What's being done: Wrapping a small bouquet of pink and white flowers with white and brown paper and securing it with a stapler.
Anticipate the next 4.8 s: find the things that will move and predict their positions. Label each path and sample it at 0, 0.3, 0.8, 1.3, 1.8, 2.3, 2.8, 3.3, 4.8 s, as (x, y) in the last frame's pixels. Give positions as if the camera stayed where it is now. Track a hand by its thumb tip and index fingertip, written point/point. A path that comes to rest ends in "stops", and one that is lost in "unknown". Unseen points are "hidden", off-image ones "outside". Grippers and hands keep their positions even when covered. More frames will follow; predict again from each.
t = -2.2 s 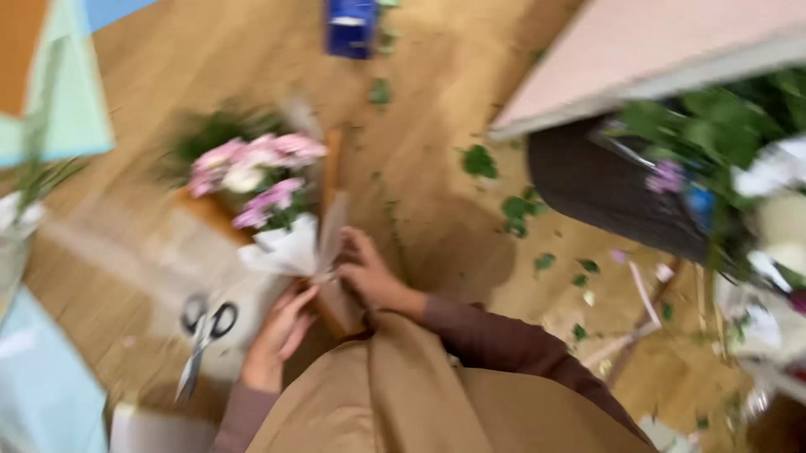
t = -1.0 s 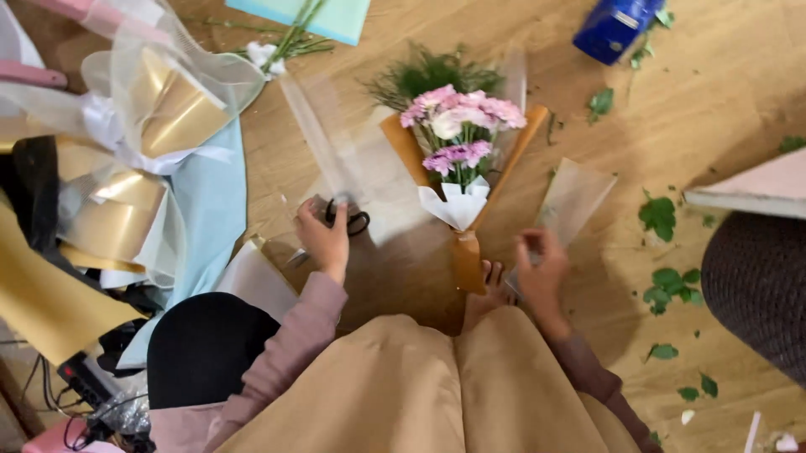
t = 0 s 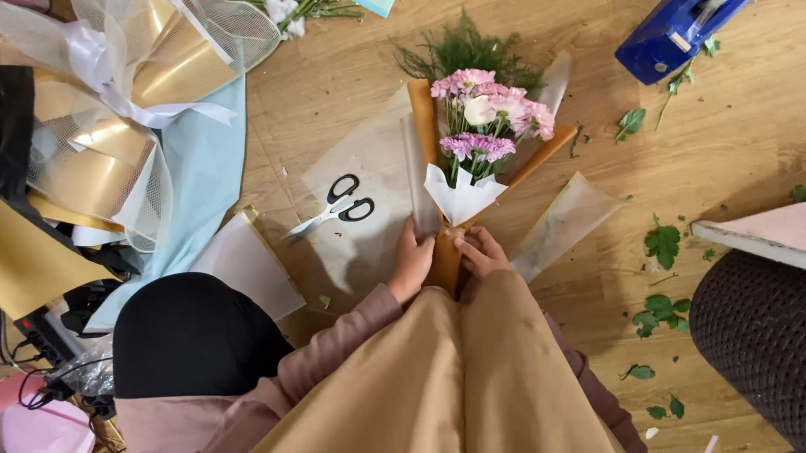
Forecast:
folded translucent wrapping sheet: (419, 182) (417, 183) (420, 188) (421, 195) (415, 189) (413, 190) (413, 191) (409, 194) (433, 207)
left hand: (434, 232)/(423, 216) (425, 228)/(425, 229) (428, 229)/(429, 232) (432, 225)/(432, 226) (431, 236)/(439, 248) (436, 232)/(433, 216) (444, 232)/(444, 221) (439, 234)/(427, 212) (439, 242)/(431, 212)
right hand: (457, 242)/(463, 234) (459, 243)/(463, 235) (452, 240)/(456, 237) (447, 244)/(455, 242) (445, 241)/(449, 238) (449, 242)/(453, 242) (450, 241)/(462, 234) (449, 249)/(454, 251) (418, 166)/(430, 169)

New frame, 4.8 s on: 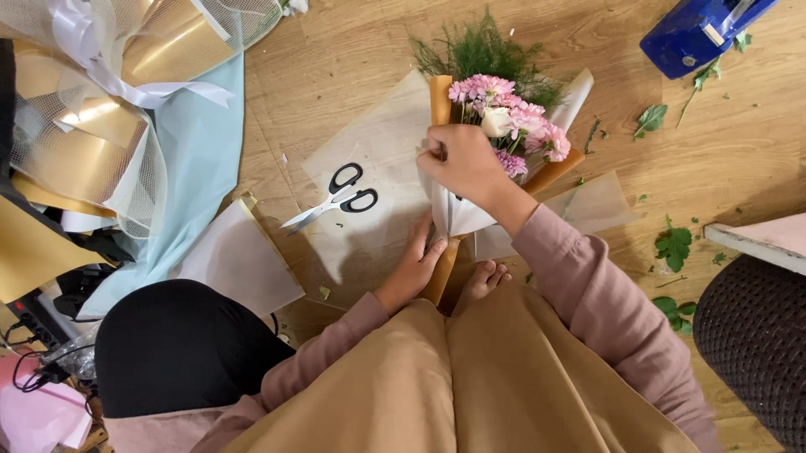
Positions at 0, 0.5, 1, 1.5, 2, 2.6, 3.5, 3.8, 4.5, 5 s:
folded translucent wrapping sheet: (438, 201) (447, 213) (444, 209) (448, 210) (449, 217) (443, 199) (437, 201) stops
left hand: (444, 242)/(436, 210) (453, 248)/(438, 204) (450, 250)/(433, 202) (452, 249)/(438, 221) (455, 253)/(444, 218) (444, 247)/(436, 219) (462, 252)/(462, 238) (451, 250)/(454, 238) (456, 245)/(458, 238) (460, 244)/(455, 227)
right hand: (425, 162)/(438, 166) (409, 185)/(440, 170) (430, 154)/(441, 154) (431, 149)/(424, 161) (437, 160)/(433, 167) (441, 153)/(445, 143) (454, 259)/(465, 247) (452, 258)/(470, 239) (451, 257)/(462, 245) (470, 246)/(481, 234)

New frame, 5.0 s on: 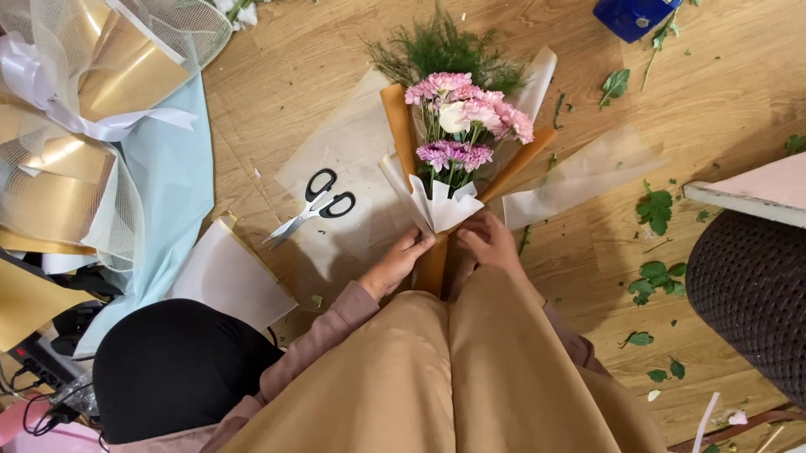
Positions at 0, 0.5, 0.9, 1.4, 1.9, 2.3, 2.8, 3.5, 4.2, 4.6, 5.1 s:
pink and white flower bouquet: (453, 155) (459, 150) (430, 104) (436, 81) (422, 50) outside (443, 12) (473, 5) (470, 13) (463, 16) (462, 16)
blue tape dispenser: (635, 15) (635, 15) (635, 15) (635, 15) outside outside (599, 49) stops
folded translucent wrapping sheet: (405, 195) (410, 191) (396, 158) (405, 136) (401, 109) (399, 73) (438, 75) (462, 68) (461, 76) (456, 83) (463, 87)
left hand: (437, 234)/(433, 217) (441, 235)/(439, 224) (447, 194)/(445, 185) (453, 168)/(449, 167) (455, 144)/(463, 147) (471, 95)/(466, 114) (507, 92)/(508, 97) (526, 94)/(522, 105) (527, 100)/(523, 108) (519, 105)/(518, 112) (532, 99)/(525, 110)
right hand: (450, 234)/(461, 221) (445, 246)/(455, 234) (448, 218)/(454, 190) (445, 215)/(460, 165) outside (610, 34)/(609, 32) (557, 80)/(562, 78) (534, 99)/(543, 83) (525, 104)/(526, 102) (523, 104)/(526, 101) (530, 106)/(533, 100)

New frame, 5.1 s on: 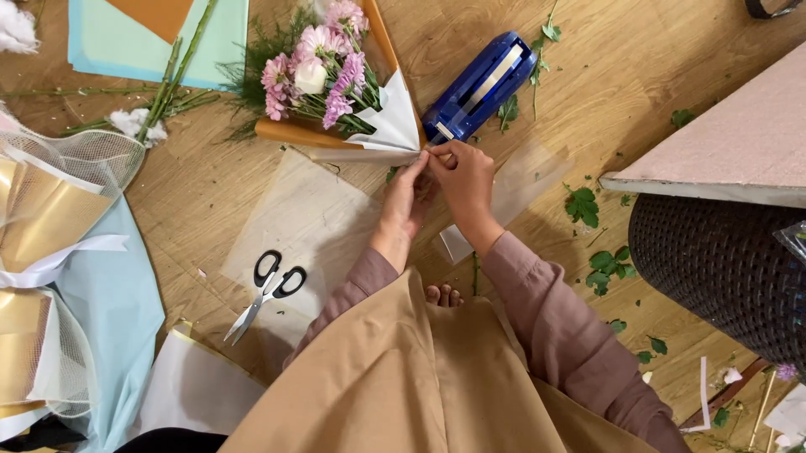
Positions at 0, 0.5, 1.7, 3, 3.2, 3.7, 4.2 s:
pink and white flower bouquet: (344, 98) (341, 92) (317, 133) (298, 151) (310, 137) outside hidden
folded translucent wrapping sheet: (365, 156) (361, 154) (309, 197) (317, 221) (325, 212) (15, 333) hidden
left hand: (428, 151)/(427, 161) (422, 153)/(425, 153) (383, 218)/(382, 221) (361, 247)/(363, 226) (377, 236)/(369, 214) (226, 384)/(257, 381) unknown
right hand: (430, 156)/(431, 150) (424, 156)/(433, 146) (449, 142)/(440, 141) (440, 138)/(436, 139) (433, 153)/(431, 151) (521, 73)/(495, 59) unknown

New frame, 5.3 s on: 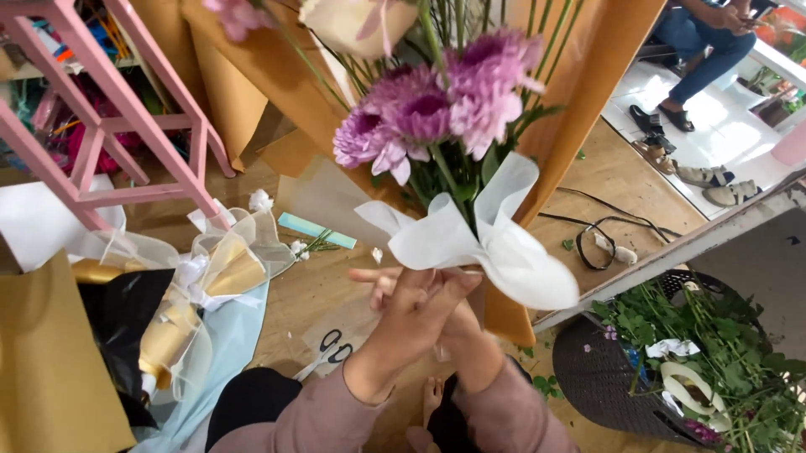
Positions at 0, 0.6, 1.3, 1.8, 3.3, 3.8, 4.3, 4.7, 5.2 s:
pink and white flower bouquet: (435, 120) (562, 117) (557, 91) (578, 97) (467, 83) (564, 140) (537, 165) (401, 194) (423, 168)
folded translucent wrapping sheet: (330, 201) (449, 192) (479, 99) (523, 101) (365, 146) (436, 176) (414, 213) (338, 265) (365, 233)
left hand: (463, 280)/(459, 248) (447, 246)/(454, 245) (442, 231)/(444, 229) (434, 225)/(411, 200) (442, 247)/(430, 203) (470, 268)/(460, 237) (458, 272)/(454, 242) (426, 268)/(406, 252) (401, 291)/(396, 277)
right hand: (398, 273)/(375, 283) (529, 272)/(535, 274) (403, 199)/(381, 203) (424, 200)/(400, 172) (487, 240)/(494, 248) (482, 235)/(493, 216) (470, 288)/(481, 276) (451, 292)/(452, 272) (443, 272)/(446, 262)

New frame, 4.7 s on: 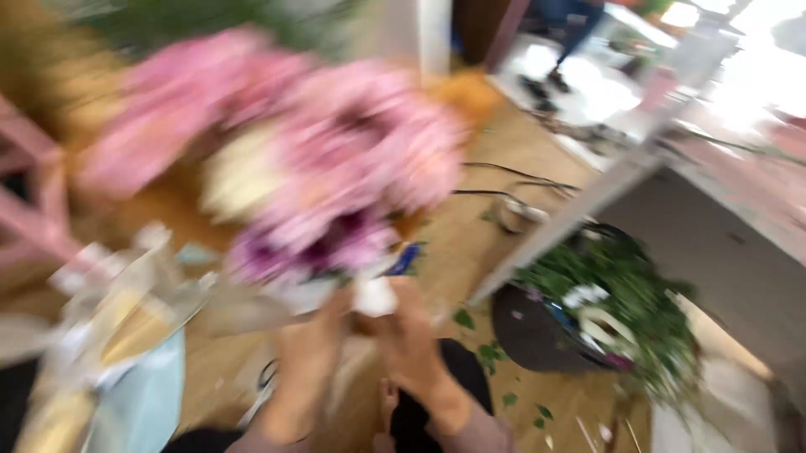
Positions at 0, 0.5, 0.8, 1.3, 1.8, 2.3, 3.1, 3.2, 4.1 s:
pink and white flower bouquet: (302, 214) (318, 183) (254, 213) (261, 273) (291, 287) (322, 308) stops
folded translucent wrapping sheet: (405, 338) (405, 338) (405, 338) (405, 338) (395, 278) (354, 285) (343, 283) stops
folded translucent wrapping sheet: (246, 308) (265, 271) (229, 287) (256, 312) (292, 323) (316, 341) stops
left hand: (347, 287)/(324, 272) (327, 315)/(319, 300) (331, 288)/(332, 262) (319, 316)/(315, 311) (341, 328)/(337, 324) (355, 341)/(340, 345) (344, 346)/(335, 351) (344, 346)/(335, 350) (352, 346)/(338, 350)
right hand: (377, 308)/(375, 285) (363, 290)/(365, 279) (338, 285)/(346, 283) (433, 338)/(435, 351) (414, 337)/(418, 335) (365, 350)/(367, 334) (359, 346)/(364, 344) (361, 345)/(367, 346) (350, 352)/(352, 344)

